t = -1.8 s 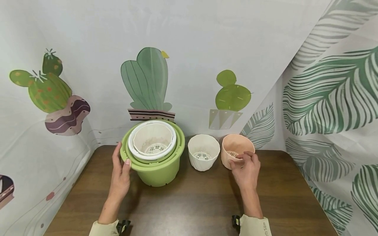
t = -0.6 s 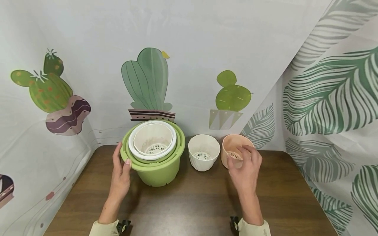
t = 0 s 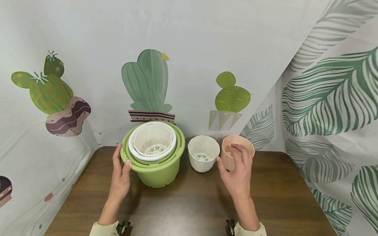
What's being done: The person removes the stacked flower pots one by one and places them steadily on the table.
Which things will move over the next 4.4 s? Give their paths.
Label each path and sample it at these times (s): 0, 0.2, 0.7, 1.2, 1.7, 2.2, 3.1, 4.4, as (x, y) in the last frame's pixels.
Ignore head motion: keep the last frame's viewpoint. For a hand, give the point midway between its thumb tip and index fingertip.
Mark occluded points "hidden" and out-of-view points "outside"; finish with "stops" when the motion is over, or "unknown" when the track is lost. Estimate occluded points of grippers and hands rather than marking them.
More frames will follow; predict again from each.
right hand: (223, 153) (219, 153) (210, 153) (198, 155) (185, 155) (173, 154) (159, 152) (159, 156)

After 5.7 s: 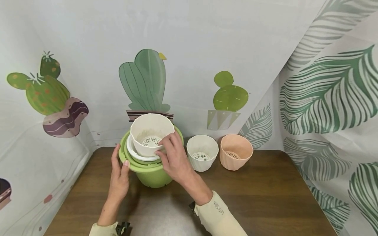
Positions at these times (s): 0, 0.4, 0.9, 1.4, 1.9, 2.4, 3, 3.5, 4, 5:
cream ribbed flower pot: (152, 134) (153, 131) (156, 129) (163, 126) (171, 125) (184, 123) (196, 124) (209, 126) (222, 127) (241, 130)
right hand: (157, 149) (159, 147) (161, 145) (168, 143) (174, 143) (185, 143) (194, 144) (208, 142) (221, 141) (239, 143)

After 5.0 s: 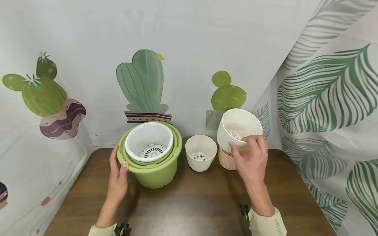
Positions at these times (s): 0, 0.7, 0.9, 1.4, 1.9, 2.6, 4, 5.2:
cream ribbed flower pot: (239, 130) (255, 134) (259, 135) (270, 138) (278, 141) (278, 148) (273, 158) (272, 159)
right hand: (238, 143) (252, 147) (257, 147) (268, 149) (276, 152) (276, 158) (272, 167) (270, 166)

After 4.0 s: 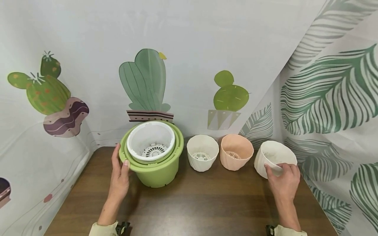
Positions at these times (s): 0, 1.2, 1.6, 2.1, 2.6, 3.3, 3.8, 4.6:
right hand: (274, 168) (272, 168) (274, 164) (272, 160) (257, 157) (235, 154) (221, 155) (199, 155)

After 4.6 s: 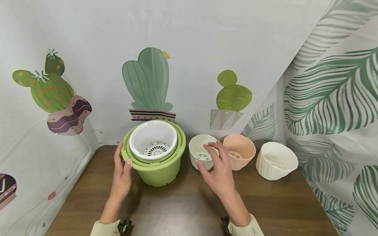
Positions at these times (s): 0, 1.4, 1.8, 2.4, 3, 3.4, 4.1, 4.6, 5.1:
right hand: (201, 154) (174, 153) (169, 153) (166, 153) (164, 153) (164, 154) (165, 155) (164, 156) (161, 157)

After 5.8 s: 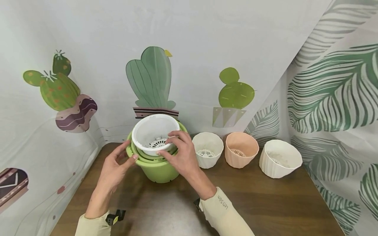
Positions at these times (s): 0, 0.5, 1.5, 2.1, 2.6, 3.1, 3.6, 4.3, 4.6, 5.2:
white round flower pot: (156, 135) (156, 132) (159, 125) (165, 124) (173, 130) (183, 142) (186, 159) (194, 182) (196, 187) (197, 198)
right hand: (163, 149) (162, 146) (166, 141) (173, 143) (184, 154) (196, 170) (202, 191) (212, 213) (215, 217) (218, 221)

